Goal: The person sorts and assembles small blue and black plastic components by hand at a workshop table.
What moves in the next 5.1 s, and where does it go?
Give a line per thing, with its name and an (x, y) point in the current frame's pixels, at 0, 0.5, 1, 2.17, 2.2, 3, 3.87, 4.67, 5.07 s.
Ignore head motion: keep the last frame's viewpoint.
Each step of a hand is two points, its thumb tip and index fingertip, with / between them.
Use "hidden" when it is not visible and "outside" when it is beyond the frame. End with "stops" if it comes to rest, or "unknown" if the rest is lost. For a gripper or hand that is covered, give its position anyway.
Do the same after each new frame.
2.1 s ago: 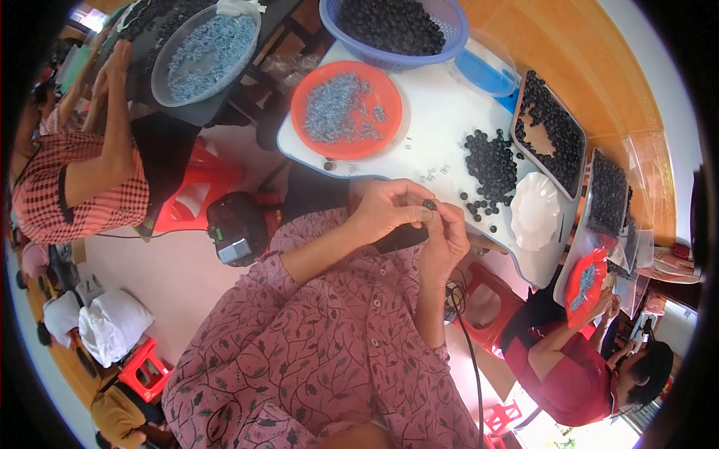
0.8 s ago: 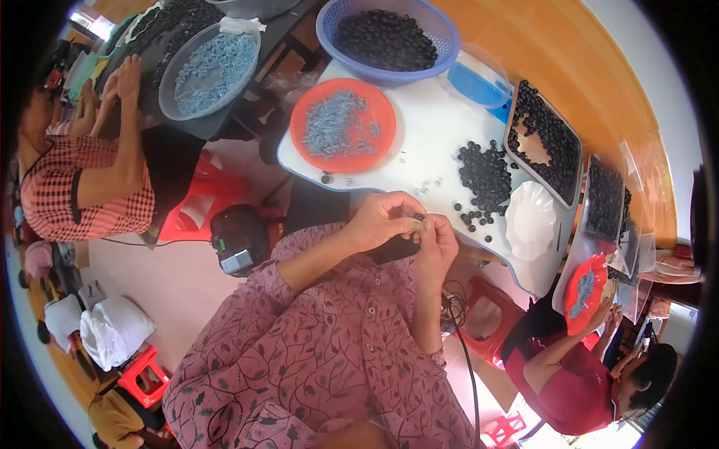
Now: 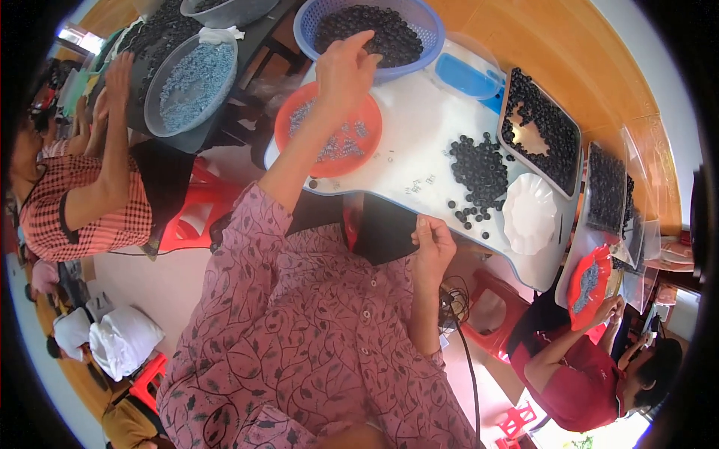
small black round plastic part: hidden hidden hidden hidden hidden (437, 214) (431, 219) (422, 229) (421, 227)
left hand: (378, 62)/(374, 43) (433, 179)/(428, 175) (434, 187)/(432, 183) (440, 210)/(451, 203) (442, 209)/(452, 202) (429, 211)/(440, 207) (424, 216)/(435, 212) (416, 225)/(425, 222) (415, 223)/(424, 221)
right hand: (423, 219)/(419, 217) (426, 219)/(426, 217) (432, 219)/(433, 214) (454, 230)/(455, 224) (454, 230)/(455, 224) (443, 227)/(448, 218) (439, 226)/(441, 221) (556, 441)/(582, 442) (603, 404)/(604, 413)

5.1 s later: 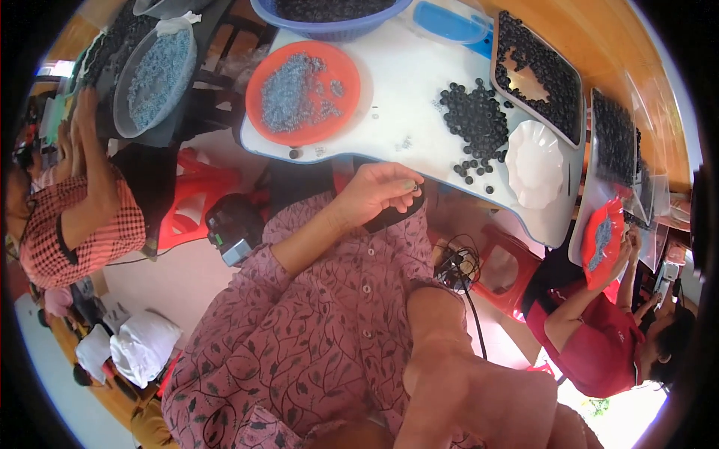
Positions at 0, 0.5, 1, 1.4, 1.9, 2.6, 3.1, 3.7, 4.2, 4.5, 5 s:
small black round plastic part: (416, 186) (406, 179) (406, 181) (409, 182) (409, 183) (409, 181) (404, 177) (412, 173) (407, 172) stops
left hand: (408, 183)/(419, 179) (397, 176)/(409, 172) (398, 178)/(408, 175) (401, 179)/(410, 176) (403, 180)/(412, 177) (401, 178)/(410, 176) (396, 173)/(408, 171) (401, 172)/(413, 164) (395, 166)/(410, 164) stops

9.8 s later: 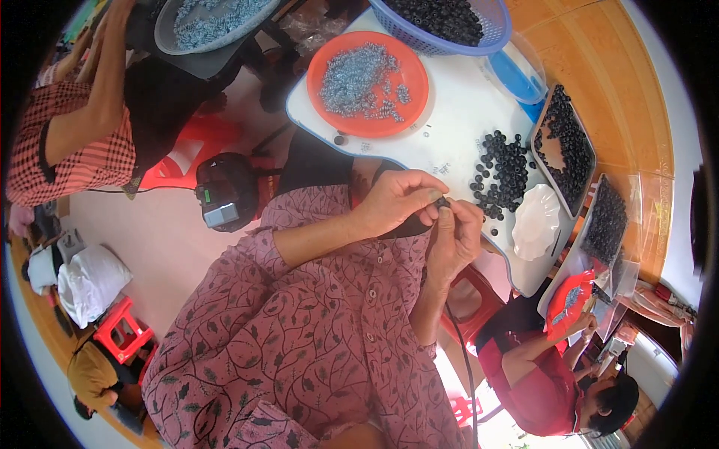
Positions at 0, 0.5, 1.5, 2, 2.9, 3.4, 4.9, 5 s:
small black round plastic part: (440, 202) (437, 202) (431, 205) (435, 199) (434, 201) (431, 167) hidden hidden
left hand: (436, 192)/(447, 190) (435, 191)/(442, 194) (426, 196)/(433, 196) (424, 188)/(431, 190) (432, 206)/(440, 195) (428, 172)/(435, 166) stops
right hand: (443, 208)/(451, 203) (440, 208)/(447, 205) (436, 212)/(441, 204) (437, 209)/(441, 201) (437, 207)/(441, 203) (431, 197)/(433, 192) (440, 190)/(444, 185) (441, 191)/(445, 185)

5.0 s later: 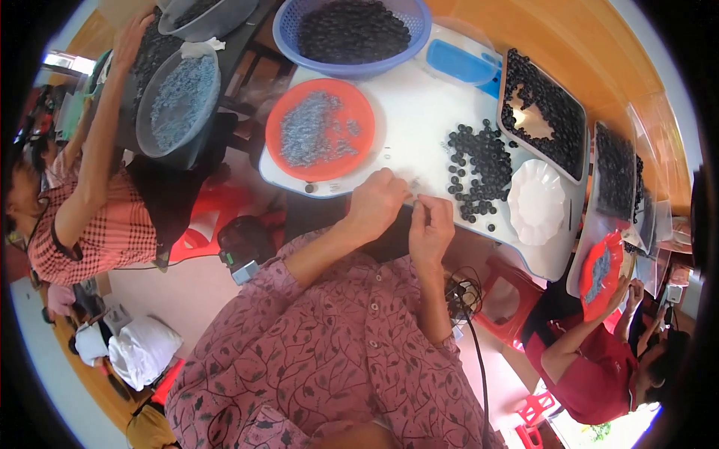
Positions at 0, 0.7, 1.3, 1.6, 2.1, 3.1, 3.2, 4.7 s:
small black round plastic part: hidden hidden hidden hidden (440, 185) (428, 211) (429, 213) (422, 204)
left hand: (404, 193)/(405, 183) (425, 207)/(423, 212) (442, 174)/(451, 168) (440, 179)/(448, 171) (434, 182)/(444, 181) (424, 207)/(433, 204) (423, 209)/(433, 206) (414, 201)/(426, 198)
right hand: (421, 203)/(423, 197) (431, 215)/(431, 209) (438, 214)/(437, 210) (434, 213)/(433, 208) (440, 210)/(441, 204) (435, 217)/(437, 211) (434, 217)/(436, 212) (460, 194)/(460, 185)

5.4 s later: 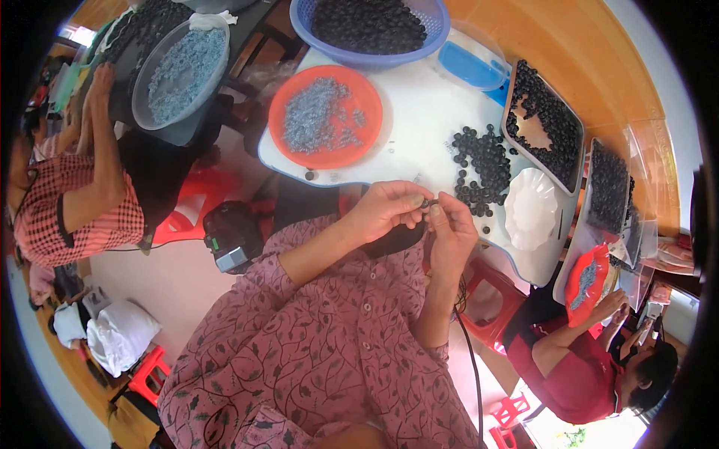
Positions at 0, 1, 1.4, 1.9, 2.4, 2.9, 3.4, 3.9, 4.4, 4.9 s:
left hand: (417, 197)/(428, 194) (414, 194)/(427, 191) (416, 196)/(427, 194) (417, 196)/(427, 194) (414, 195)/(425, 193) (417, 200)/(426, 197) (411, 202)/(418, 199) (406, 212)/(411, 208) (402, 201)/(412, 196) (407, 196)/(414, 196)
right hand: (436, 206)/(440, 194) (433, 209)/(436, 204) (428, 208)/(435, 204) (426, 208)/(433, 203) (426, 211)/(431, 205) (425, 214)/(433, 208) (418, 215)/(423, 209) (407, 218)/(409, 211) (423, 217)/(426, 208) (418, 214)/(421, 206)

